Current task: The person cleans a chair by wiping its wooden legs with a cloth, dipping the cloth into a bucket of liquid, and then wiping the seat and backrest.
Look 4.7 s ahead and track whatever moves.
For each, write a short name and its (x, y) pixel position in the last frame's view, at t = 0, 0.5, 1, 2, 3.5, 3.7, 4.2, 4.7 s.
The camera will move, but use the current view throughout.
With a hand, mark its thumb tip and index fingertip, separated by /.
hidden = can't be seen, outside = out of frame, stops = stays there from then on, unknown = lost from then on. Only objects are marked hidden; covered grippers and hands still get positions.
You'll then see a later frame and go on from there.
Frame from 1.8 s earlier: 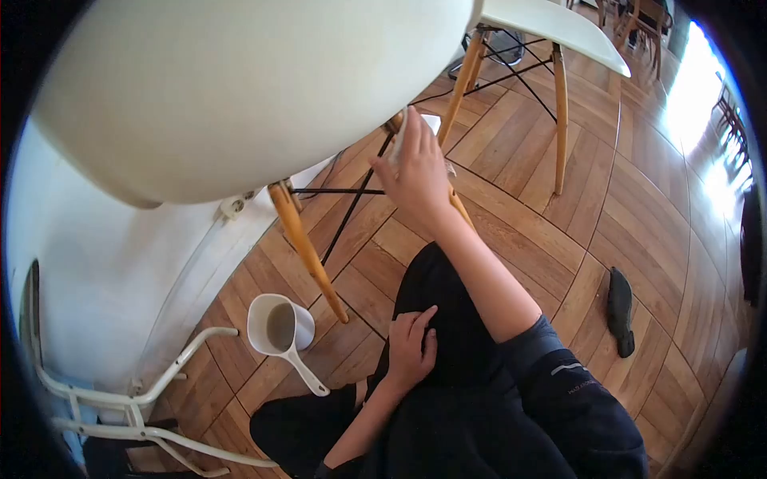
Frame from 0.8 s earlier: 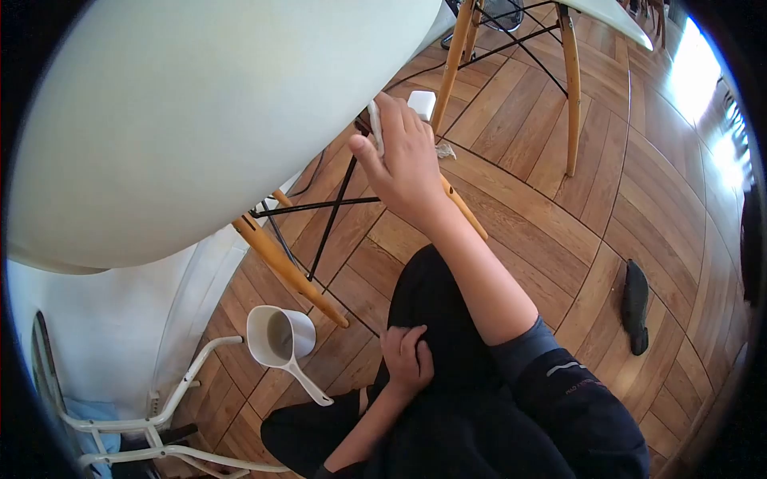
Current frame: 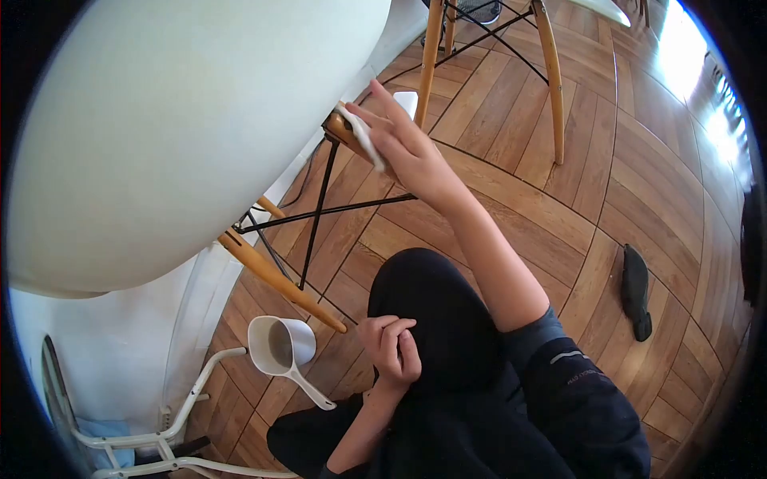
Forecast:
small white cleaning cloth: (363, 137) (453, 215) (437, 201) (461, 223) (451, 220) (386, 278) (304, 306) (302, 312)
left hand: (406, 328)/(409, 320) (405, 326)/(411, 317) (403, 324)/(407, 315) (404, 324)/(410, 315) (303, 373)/(288, 374) (304, 371)/(299, 369) (316, 363)/(321, 360) (309, 370)/(314, 369)
right hand: (369, 135)/(367, 91) (451, 223)/(456, 200) (440, 189)/(433, 194) (463, 202)/(453, 215) (461, 204)/(446, 193) (395, 262)/(380, 243) (289, 299)/(303, 293) (291, 308)/(302, 302)

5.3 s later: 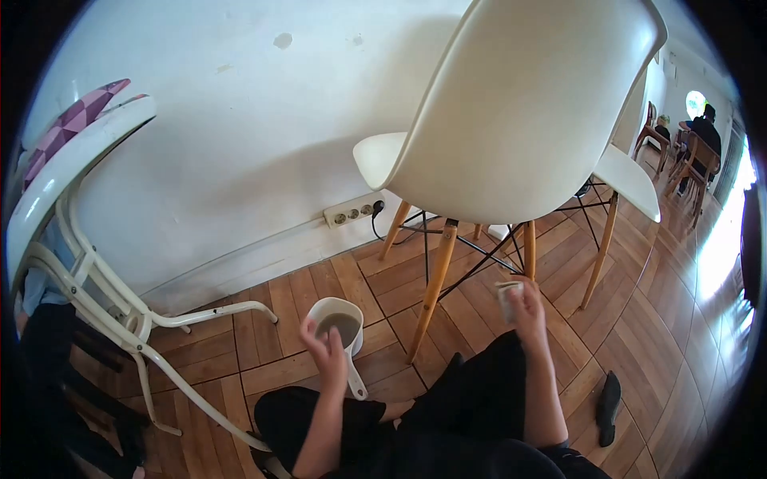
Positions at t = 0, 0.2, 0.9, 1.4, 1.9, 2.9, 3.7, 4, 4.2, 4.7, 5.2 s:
small white cleaning cloth: (508, 299) (543, 285) (488, 271) (478, 274) (503, 263) hidden (569, 322) (559, 326) (555, 325) (554, 327) (516, 301)
white chair with wooden legs: (503, 168) (503, 168) (501, 161) (507, 170) (512, 179) (518, 189) (509, 194) (520, 197) (522, 194) (522, 195) (514, 195)
left hand: (333, 328)/(308, 315) (338, 220)/(322, 195) (394, 169)/(385, 181) (419, 184)/(410, 188) (492, 202)/(479, 209) (589, 212)/(572, 218) (390, 209)/(382, 196) (489, 297)/(504, 299) (423, 206)/(414, 190) (451, 245)/(429, 203) (382, 229)/(396, 211)
right hand: (512, 287)/(509, 280) (550, 271)/(542, 266) (494, 261)/(494, 262) (479, 260)/(476, 258) (505, 244)/(496, 243) (529, 233)/(517, 228) (587, 317)/(575, 309) (577, 319)/(564, 311) (572, 321)/(561, 312) (567, 322)/(559, 313) (529, 284)/(516, 289)

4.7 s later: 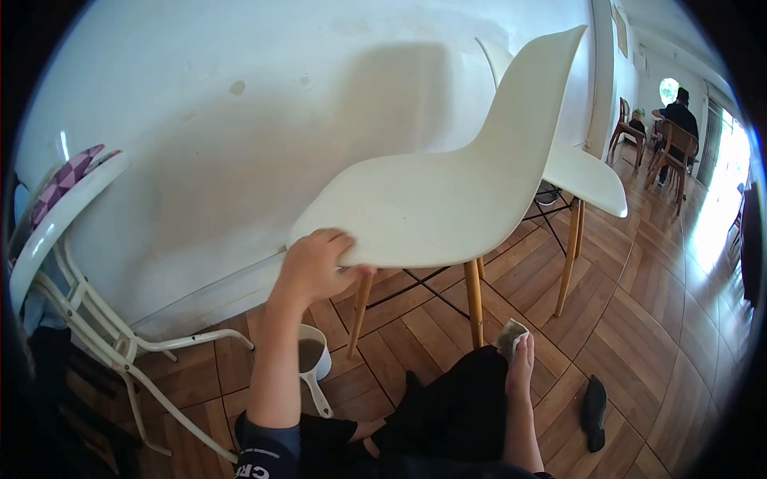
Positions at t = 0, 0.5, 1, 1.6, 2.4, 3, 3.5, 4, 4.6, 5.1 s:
small white cleaning cloth: (512, 339) (473, 317) (481, 326) (328, 349) (300, 355) (301, 354) (299, 356) (332, 363) (379, 317) (385, 313)
white chair with wooden legs: (446, 213) (447, 213) (394, 244) stops
left hand: (372, 268)/(354, 231) (317, 257)/(326, 240) (344, 320)/(330, 298) (354, 405)/(330, 390) (301, 375)/(286, 371) (299, 376)/(286, 371) (299, 373)/(287, 370) (297, 373)/(283, 367) (303, 374)/(294, 365) (314, 375)/(306, 365)
right hand: (525, 333)/(517, 324) (484, 298)/(472, 305) (502, 312)/(481, 308) (323, 350)/(319, 337) (286, 361)/(302, 352) (287, 343)/(298, 358) (283, 348)/(297, 356) (324, 356)/(326, 354) (388, 334)/(366, 320) (386, 332)/(373, 312)

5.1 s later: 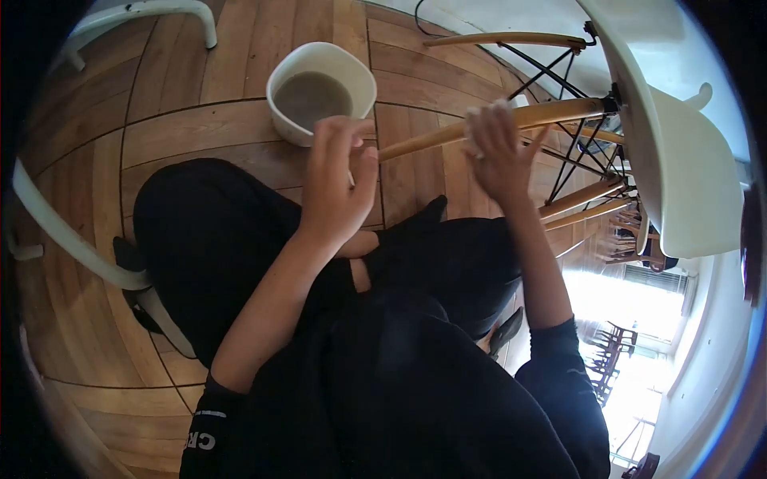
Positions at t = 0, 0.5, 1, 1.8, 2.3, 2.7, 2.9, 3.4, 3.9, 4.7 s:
small white cleaning cloth: (491, 122) (453, 135) (436, 134) (436, 133) (370, 160) (377, 170) (369, 174) (418, 167) (400, 161) (396, 169)
right hand: (468, 140)/(477, 107) (462, 146)/(453, 120) (443, 145)/(436, 131) (445, 138)/(439, 132) (373, 155)/(377, 149) (379, 172)/(384, 166) (371, 167)/(376, 167) (416, 163)/(418, 152) (396, 173)/(395, 164) (396, 176)/(396, 161)

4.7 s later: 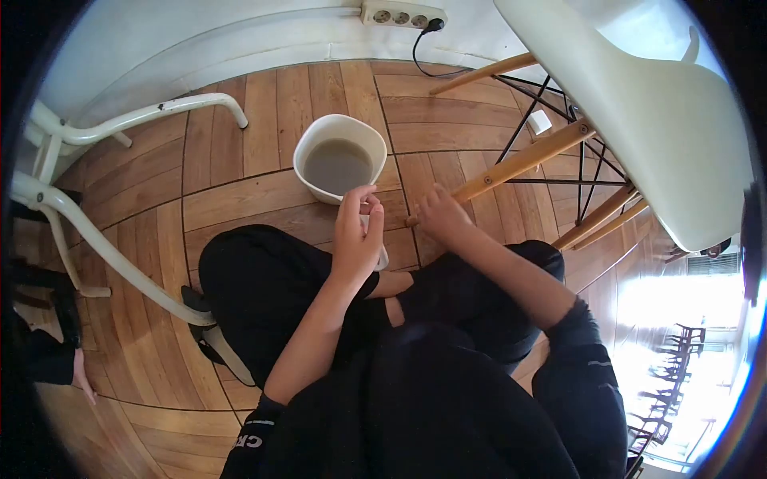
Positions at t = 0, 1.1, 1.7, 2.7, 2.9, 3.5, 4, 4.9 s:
small white cleaning cloth: (422, 212) (508, 245) (599, 269) hidden hidden hidden hidden hidden
white chair with wooden legs: (633, 120) (633, 120) (657, 140) (624, 122) (631, 131) (640, 136) (644, 130) (636, 122)
left hand: (378, 205)/(376, 187) (361, 216)/(339, 209) (482, 6)/(518, 39) outside/(515, 17) (526, 10)/(526, 28) (564, 60)/(564, 67) (620, 157)/(612, 148) (654, 254)/(651, 250)
right hand: (423, 218)/(421, 204) (522, 245)/(513, 226) (606, 262)/(599, 249) (552, 169)/(554, 154) (558, 173)/(561, 159) (567, 176)/(577, 167) (596, 173)/(591, 157) (607, 196)/(604, 188)

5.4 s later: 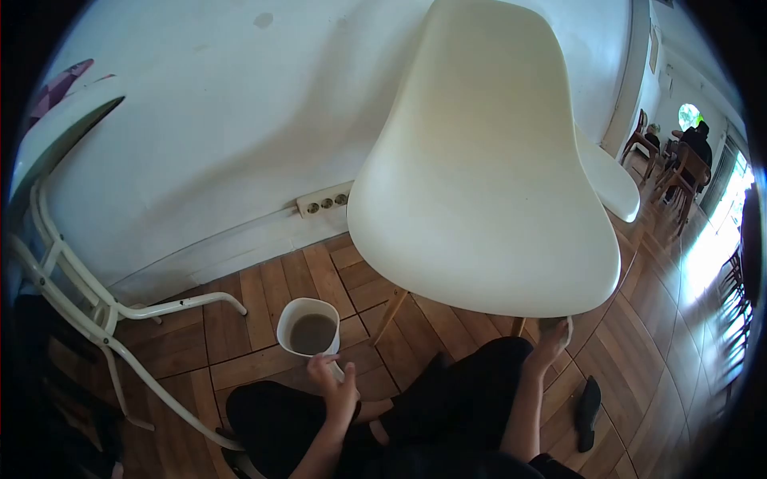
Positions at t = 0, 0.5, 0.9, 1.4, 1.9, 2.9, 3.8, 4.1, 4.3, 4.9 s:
small white cleaning cloth: (556, 329) (355, 342) (311, 350) (316, 336) (324, 337) (372, 305) (410, 258) (391, 304) (385, 336) (395, 316)
white plastic water scoop with handle: (308, 329) (313, 331) (330, 342) (326, 342) (327, 342) (317, 334) (308, 332) stops
left hand: (355, 365)/(341, 356) (351, 383)/(326, 354) (376, 395)/(348, 368) (344, 382)/(337, 379) (363, 394)/(363, 386) (350, 389)/(348, 384) (346, 371)/(333, 359) stops
right hand: (562, 316)/(557, 308) (354, 349)/(343, 329) (318, 353)/(309, 347) (298, 338)/(316, 332) (308, 327)/(321, 344) (372, 296)/(349, 280) (406, 279)/(396, 251) (385, 316)/(384, 311) (379, 333)/(379, 328) (390, 312)/(391, 309)

